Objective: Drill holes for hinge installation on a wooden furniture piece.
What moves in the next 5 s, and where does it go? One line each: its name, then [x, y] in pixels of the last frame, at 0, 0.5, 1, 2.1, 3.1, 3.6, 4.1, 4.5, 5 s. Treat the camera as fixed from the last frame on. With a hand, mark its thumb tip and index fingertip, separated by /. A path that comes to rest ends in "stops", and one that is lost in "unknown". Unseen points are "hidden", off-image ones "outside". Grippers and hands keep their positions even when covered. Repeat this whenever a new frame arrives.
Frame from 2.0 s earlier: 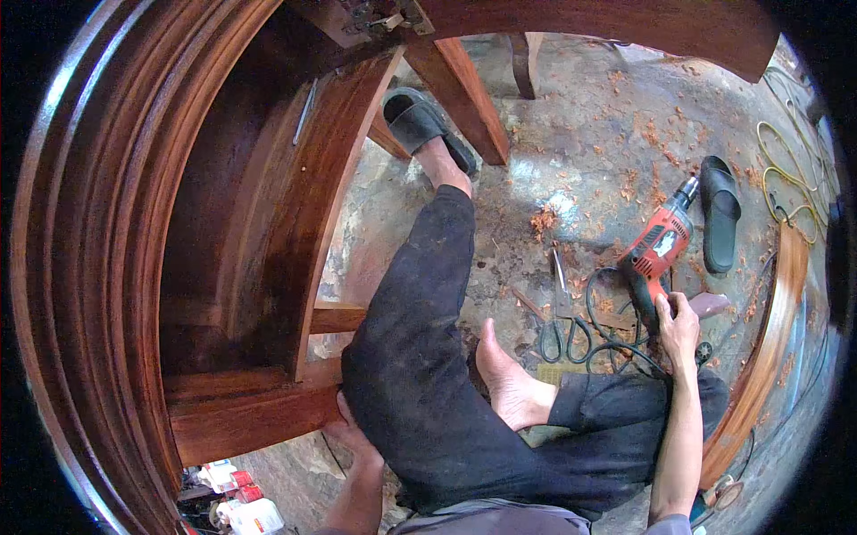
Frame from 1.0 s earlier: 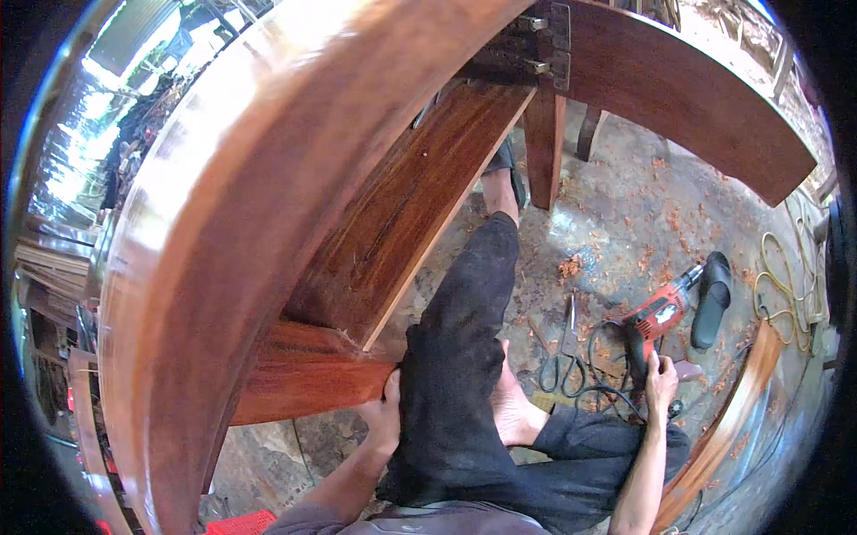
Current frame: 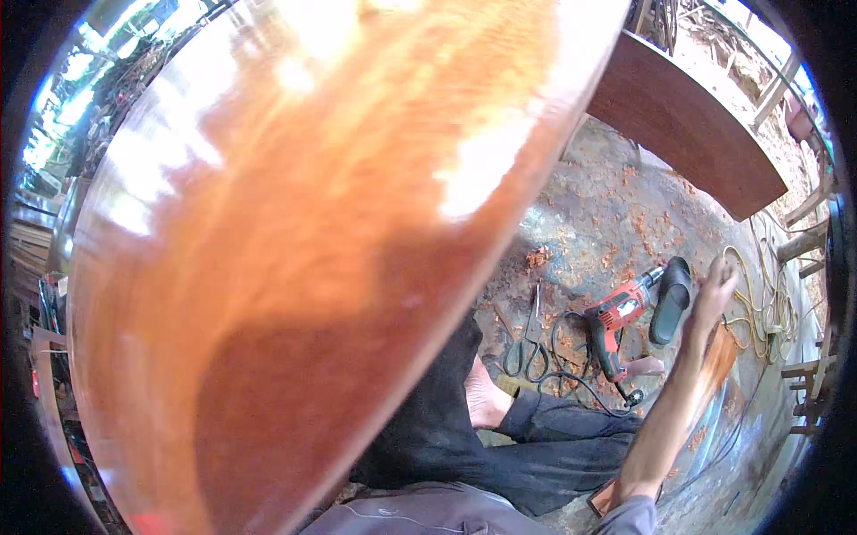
hinged wooden door panel: [690, 123] [717, 174] [702, 244] [619, 353] [567, 385] [570, 272] [518, 215] stops
left hand: [363, 348]/[355, 343] [374, 346]/[362, 336] [377, 347]/[363, 333] [376, 347]/[352, 330] [379, 347]/[358, 330] [373, 341]/[342, 321] [362, 344]/[310, 322] [377, 332]/[322, 312] [373, 330]/[349, 317]
right hand: [719, 258]/[725, 262] [751, 250]/[749, 248] [702, 339]/[713, 321] [594, 406]/[636, 363] [577, 405]/[597, 365] [569, 368]/[552, 366] [541, 367]/[537, 370] [532, 367]/[530, 369] [545, 360]/[539, 366]

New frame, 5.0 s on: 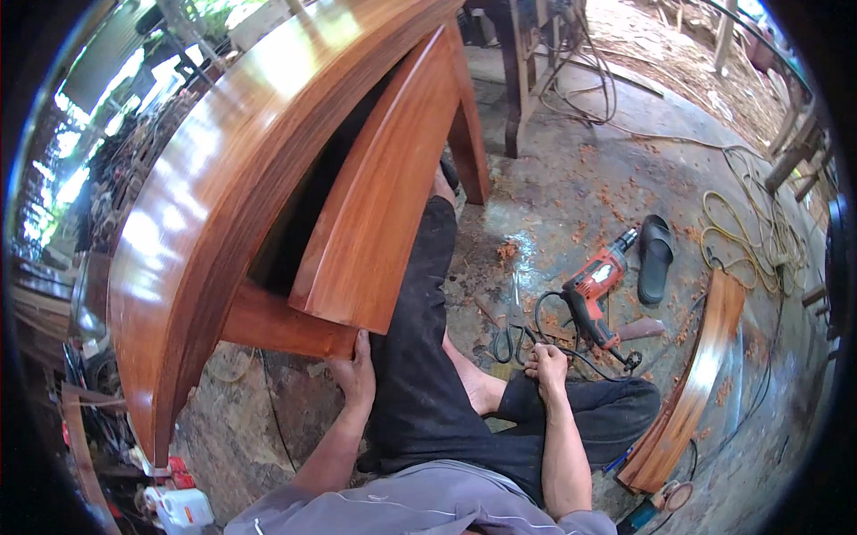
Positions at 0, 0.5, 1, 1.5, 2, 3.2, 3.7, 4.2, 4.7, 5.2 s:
left hand: [359, 331]/[340, 325] [296, 366]/[247, 332] [329, 325]/[248, 328] [328, 320]/[249, 324] [330, 317]/[253, 322] [321, 312]/[253, 319] [326, 312]/[248, 322] [323, 309]/[249, 318] [313, 308]/[251, 313] [304, 313]/[244, 323]
right hand: [538, 344]/[534, 351] [540, 345]/[535, 350] [541, 345]/[536, 350] [539, 345]/[536, 352] [539, 346]/[534, 351] [540, 345]/[535, 351] [540, 345]/[535, 349] [538, 345]/[533, 350] [535, 346]/[530, 350] [495, 342]/[497, 342]

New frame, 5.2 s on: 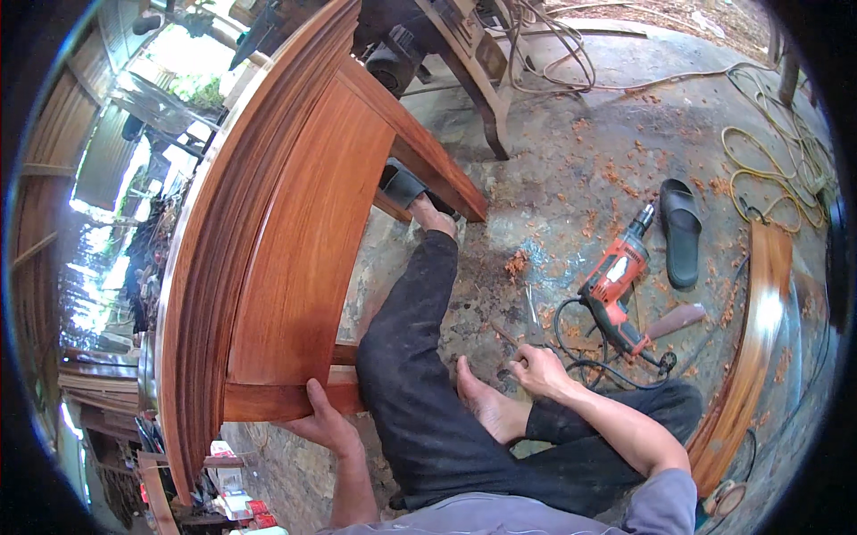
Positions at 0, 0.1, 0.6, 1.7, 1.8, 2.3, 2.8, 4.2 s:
orange electric drill: [615, 274] [615, 274] [615, 274] [615, 274] [615, 274] [615, 274] [630, 265] [492, 314]
hinged wooden door panel: [305, 227] [305, 227] [305, 227] [298, 242] [299, 242] [404, 225] [521, 123] [495, 75]
left hand: [305, 381]/[263, 394] [304, 383]/[262, 396] [295, 392]/[256, 406] [329, 352]/[331, 321] [328, 350]/[330, 320] [503, 332]/[474, 308] [581, 211]/[601, 207] [394, 258]/[463, 261]
right hand: [516, 365]/[521, 363] [518, 359]/[523, 358] [517, 350]/[519, 349] [534, 349]/[534, 345] [536, 350]/[537, 347] [564, 323]/[564, 320] [616, 340]/[639, 313] [482, 406]/[512, 332]

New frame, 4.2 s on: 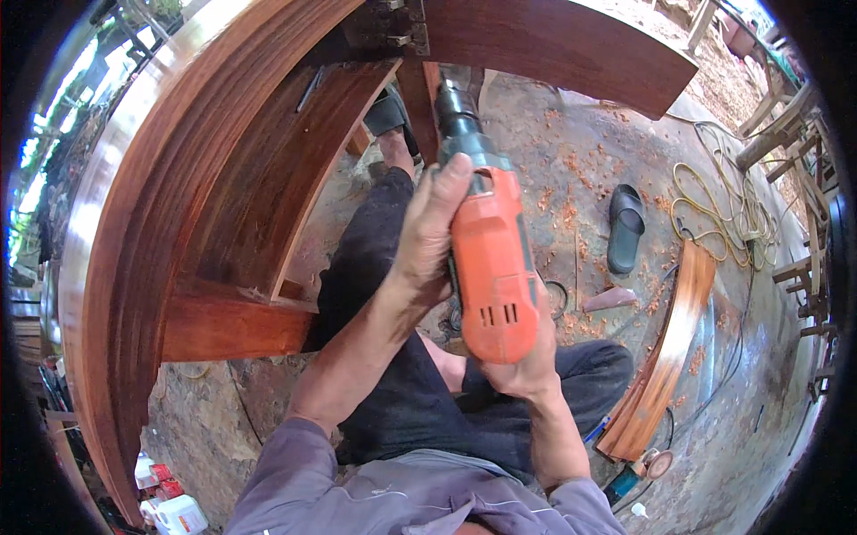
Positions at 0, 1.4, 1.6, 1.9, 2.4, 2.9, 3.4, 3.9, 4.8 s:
orange electric drill: [489, 247] [380, 137] [377, 135] [372, 137] [356, 132] [354, 131] [354, 131] [371, 125] [355, 128]
left hand: [450, 155]/[501, 182] [368, 137]/[372, 104] [349, 134]/[370, 107] [330, 142]/[368, 119] [333, 156]/[352, 120] [357, 149]/[364, 114] [356, 151]/[362, 114] [368, 151]/[359, 105] [356, 148]/[369, 110]
right hand: [470, 343]/[516, 266] [394, 231]/[438, 124] [389, 229]/[434, 125] [384, 228]/[431, 125] [373, 211]/[421, 122] [381, 192]/[415, 126] [382, 204]/[414, 123] [384, 213]/[422, 122] [376, 203]/[415, 128]

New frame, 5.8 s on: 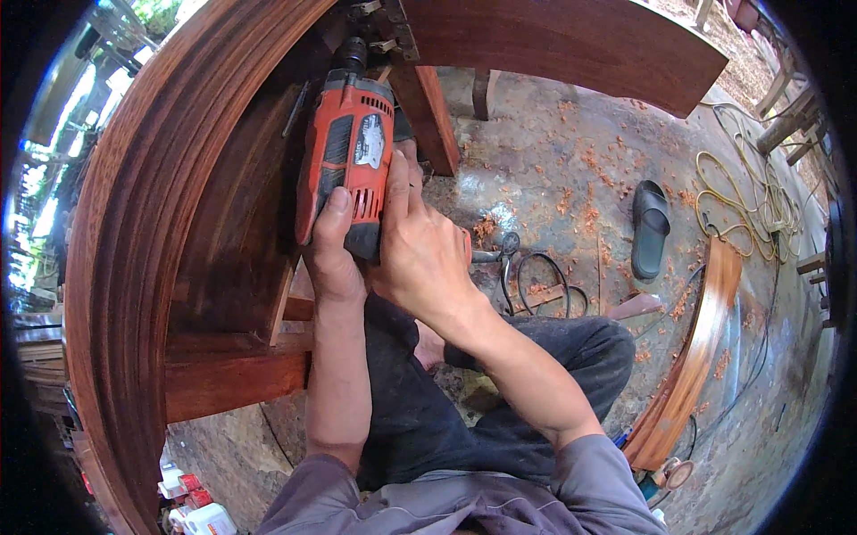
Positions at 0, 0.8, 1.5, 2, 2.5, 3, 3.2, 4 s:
left hand: [342, 191]/[361, 138] [336, 188]/[361, 142] [337, 193]/[358, 144] [324, 188]/[351, 146] [330, 190]/[343, 146] [336, 194]/[346, 144] stops

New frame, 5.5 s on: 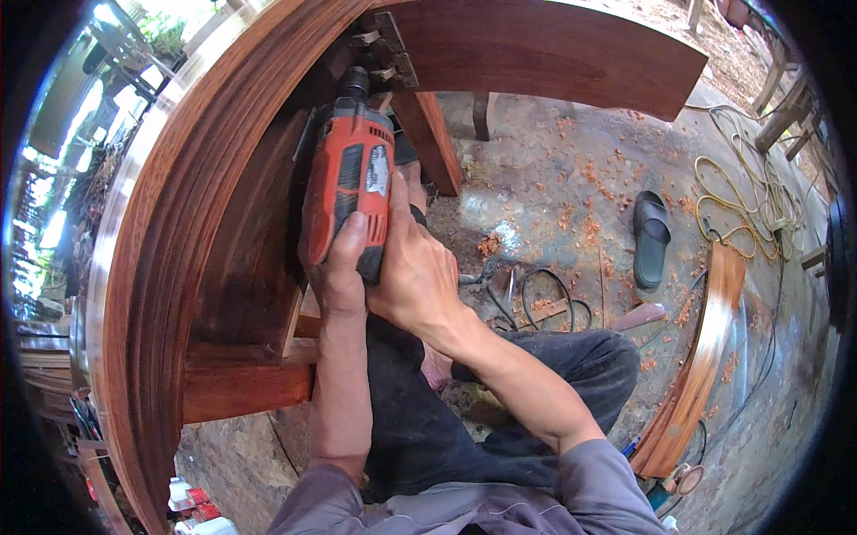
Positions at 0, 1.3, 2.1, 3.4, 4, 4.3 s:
orange electric drill: [352, 181] [349, 185] [332, 185] [520, 302] [470, 300] [384, 232]
left hand: [356, 220]/[348, 163] [356, 225]/[344, 162] [330, 220]/[335, 169] [424, 140]/[441, 145] [426, 220]/[454, 208] [423, 361]/[348, 238]
right hand: [374, 269]/[410, 177] [367, 273]/[409, 174] [343, 281]/[396, 179] [494, 393]/[494, 361] [451, 401]/[490, 327] [392, 335]/[442, 234]

